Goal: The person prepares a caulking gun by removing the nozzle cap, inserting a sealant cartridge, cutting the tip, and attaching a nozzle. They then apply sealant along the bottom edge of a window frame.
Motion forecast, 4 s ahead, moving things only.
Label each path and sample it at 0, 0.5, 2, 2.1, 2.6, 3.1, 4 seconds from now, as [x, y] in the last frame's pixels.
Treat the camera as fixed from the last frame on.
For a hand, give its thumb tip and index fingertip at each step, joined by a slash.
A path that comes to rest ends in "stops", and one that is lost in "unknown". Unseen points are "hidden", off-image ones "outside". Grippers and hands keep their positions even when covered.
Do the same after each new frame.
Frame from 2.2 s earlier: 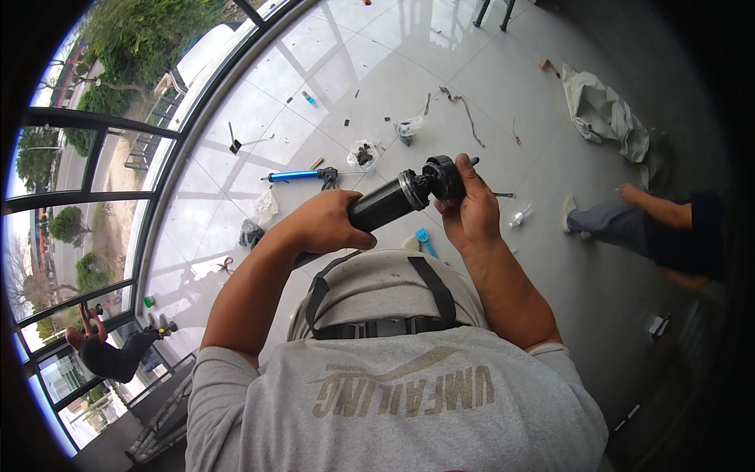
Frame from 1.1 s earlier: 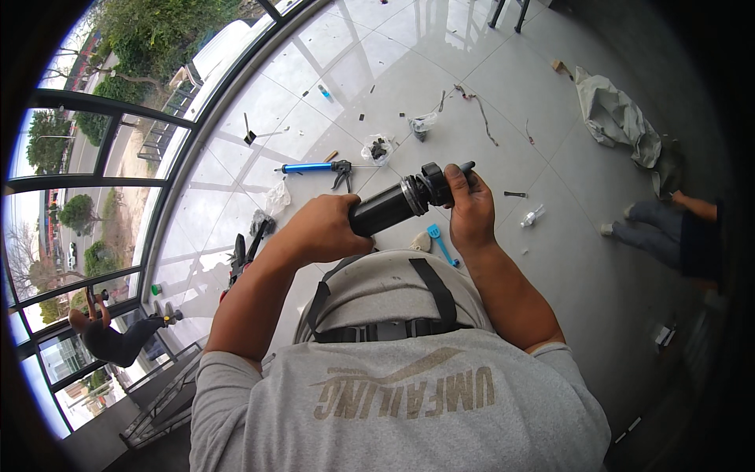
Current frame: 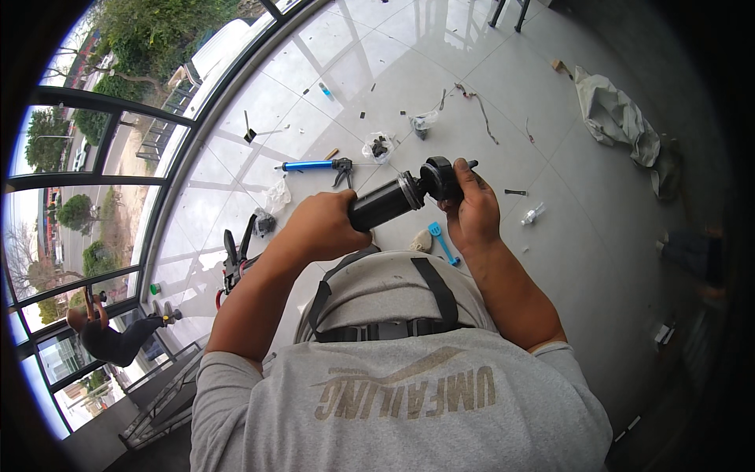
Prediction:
black caulking gun: [336, 221] [335, 232] [400, 223] [412, 224] [580, 191] [621, 227] [673, 287]
black cap with grey nozzle: [440, 178] [432, 172] [444, 195] [457, 201] [615, 201] [670, 296] [699, 318]
crumpled empty sealant pack: [418, 186] [422, 199] [419, 238] [432, 238] [599, 115] [655, 173] [695, 283]
left hand: [364, 238]/[350, 218] [364, 245]/[350, 225] [372, 240]/[422, 222] [383, 243]/[434, 227] [573, 234]/[619, 172] [653, 299]/[677, 279] [698, 305]/[699, 316]
right hand: [462, 161]/[450, 174] [452, 161]/[445, 173] [424, 186]/[434, 196] [440, 191]/[448, 202] [536, 235]/[522, 239] [586, 274]/[575, 274] [637, 295]/[626, 295]

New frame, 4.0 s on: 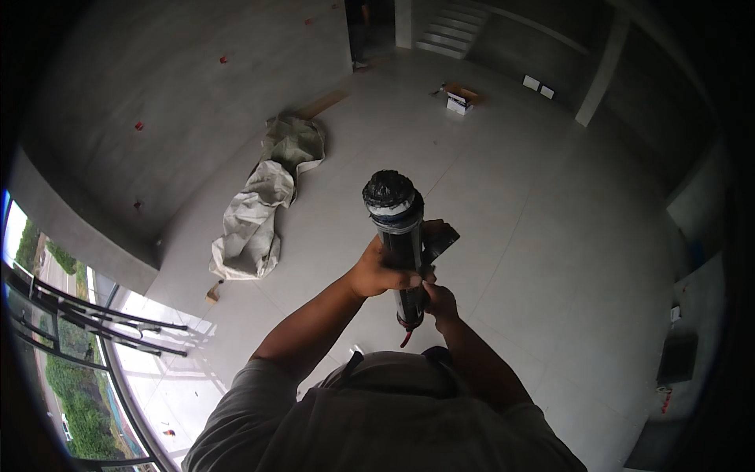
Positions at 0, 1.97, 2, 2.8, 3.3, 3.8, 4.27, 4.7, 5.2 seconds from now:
black caulking gun: [402, 254] [503, 91] [502, 89] [486, 79] [473, 107] [470, 104] [448, 66] [434, 59] [429, 61]
black cap with grey nozzle: [438, 242] [383, 147] [384, 149] [405, 91] [420, 111] [434, 95] [434, 79] [427, 46] [425, 48]
crumpled empty sealant pack: [388, 191] [498, 65] [497, 64] [479, 61] [466, 93] hidden hidden hidden hidden
left hand: [415, 285]/[436, 224] [392, 142]/[386, 149] [393, 144]/[384, 151] [410, 89]/[403, 93] [425, 115]/[413, 118] [438, 96]/[434, 102] [440, 78]/[431, 81] [425, 43]/[425, 48] [422, 47]/[425, 47]
right hand: [424, 283]/[427, 287] [499, 108]/[504, 109] [497, 105]/[503, 106] [485, 87]/[490, 88] [476, 113]/[480, 115] [475, 110]/[479, 112] [457, 68]/[455, 72] [434, 68]/[435, 73] [438, 74]/[439, 82]

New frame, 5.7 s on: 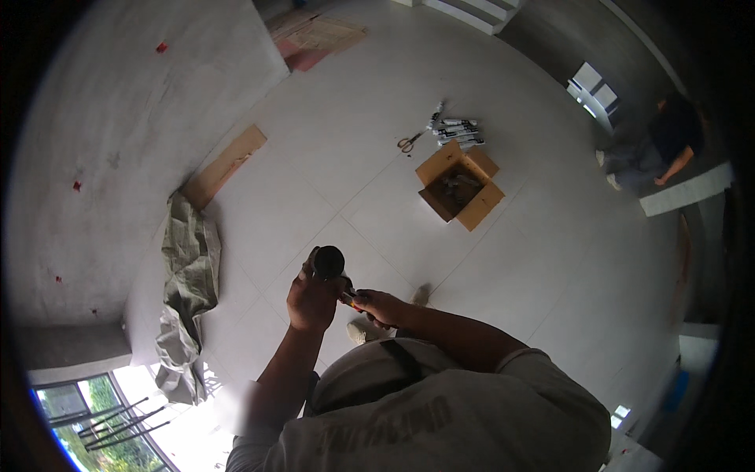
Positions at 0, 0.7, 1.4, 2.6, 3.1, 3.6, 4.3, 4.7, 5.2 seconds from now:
black caulking gun: [334, 275] [454, 239] [398, 108] [361, 25] [400, 47] [401, 57] [395, 54] [388, 55] [388, 54]
black cap with grey nozzle: [300, 259] [400, 199] [325, 158] [375, 19] [413, 47] [409, 38] [407, 51] [398, 50] [393, 49]
left hand: [302, 273]/[325, 250] [350, 218]/[395, 183] [322, 165]/[319, 151] [375, 33]/[372, 16] [406, 55]/[412, 44] [397, 42]/[407, 43] [400, 62]/[403, 48] [395, 60]/[396, 49] [391, 57]/[390, 47]
right hand: [353, 297]/[357, 308] [449, 250]/[451, 260] [426, 187]/[418, 207] [399, 97]/[399, 110] [425, 194]/[427, 204] [430, 189]/[436, 199] [447, 139]/[451, 142] [426, 135]/[433, 135] [422, 135]/[428, 135]

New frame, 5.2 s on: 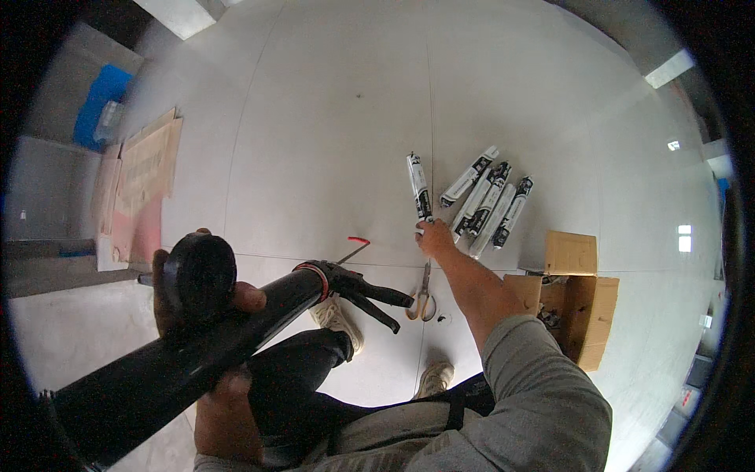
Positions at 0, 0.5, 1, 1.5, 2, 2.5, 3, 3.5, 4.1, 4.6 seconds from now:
black caulking gun: [218, 348] [234, 284] [328, 275] [369, 237] [322, 236] [353, 253] [402, 248] [433, 259] [418, 253] [432, 246]
black cap with grey nozzle: [198, 276] [266, 207] [370, 218] [306, 178] [361, 182] [348, 186] [335, 191] [365, 193] [349, 189] [369, 179]
white and black sealant cartridge: [419, 189] [441, 239] [711, 265] hidden hidden hidden hidden hidden hidden hidden
left hand: [248, 383]/[182, 256] [308, 290]/[234, 191] [378, 312]/[365, 253] [410, 287]/[395, 235] [379, 278]/[366, 244] [401, 296]/[386, 251] [435, 303]/[416, 239] [457, 304]/[444, 241] [445, 304]/[429, 233] [453, 309]/[437, 217]
right hand: [416, 239]/[421, 225] [456, 238]/[443, 235] [622, 312]/[639, 233] unknown

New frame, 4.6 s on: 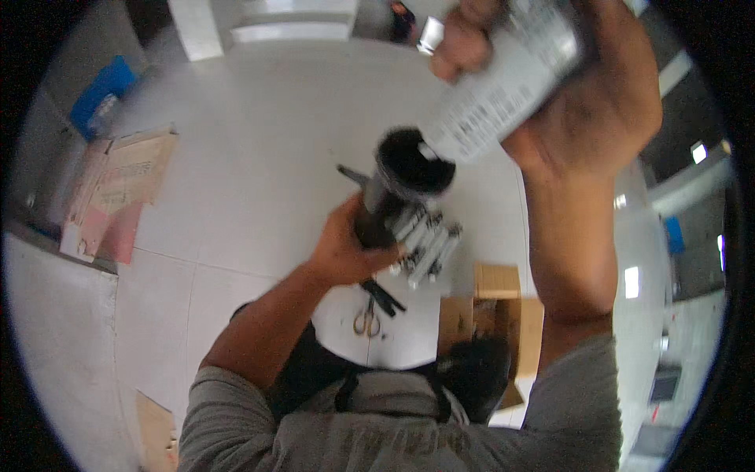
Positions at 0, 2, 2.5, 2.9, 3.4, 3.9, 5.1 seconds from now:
black caulking gun: [385, 216] [250, 284] [269, 246] [341, 227] [366, 218] [375, 210] [368, 214]
black cap with grey nozzle: [356, 178] [211, 215] [293, 199] [316, 190] [344, 180] [352, 174] [345, 176]
white and black sealant cartridge: [519, 71] hidden hidden [339, 175] [387, 167] [397, 161] [389, 168]
scissors with tan handles: [368, 317] [364, 321] [383, 305] [471, 214] [460, 164] [469, 149] [452, 148]
left hand: [397, 249]/[387, 204] [224, 247]/[232, 222] [300, 253]/[289, 206] [365, 247]/[360, 214] [383, 243]/[379, 213] [392, 235]/[387, 208] [383, 239]/[380, 210]
right hand: [596, 21]/outside [357, 329]/[369, 334] [372, 309]/[377, 312] [455, 239]/[460, 223] [508, 204]/[498, 162] [521, 191]/[517, 158] [499, 189]/[495, 159]

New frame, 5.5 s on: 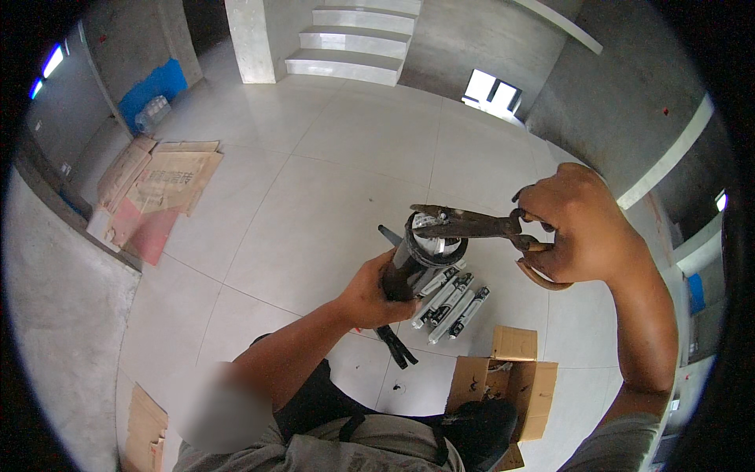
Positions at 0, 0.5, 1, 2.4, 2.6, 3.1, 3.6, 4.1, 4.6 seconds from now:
black caulking gun: [407, 275] [412, 281] [409, 274] [418, 302] [421, 300] [423, 278] [423, 281] [428, 254] [426, 253]
black cap with grey nozzle: [392, 237] [395, 240] [391, 236] [418, 255] [445, 240] [489, 224] [464, 245] [458, 210] [456, 208]
white and black sealant cartridge: [434, 235] [444, 245] [441, 231] [455, 274] [463, 270] hidden hidden hidden hidden
scissors with tan handles: [498, 228] [488, 238] [453, 321] [407, 383] stops
left hand: [417, 302]/[419, 274] [421, 308]/[423, 275] [418, 306]/[418, 267] [421, 333]/[435, 280] [423, 330]/[435, 273] [426, 314]/[431, 254] [420, 323]/[432, 283] [431, 293]/[424, 250] [431, 291]/[420, 243]
right hand: [538, 252]/[540, 224] [516, 260]/[519, 233] [445, 324]/[453, 323] [433, 291]/[437, 262] [447, 267]/[456, 247] [494, 223]/[496, 199] [470, 243]/[479, 206] [446, 198]/[473, 176] [428, 254]/[464, 156]

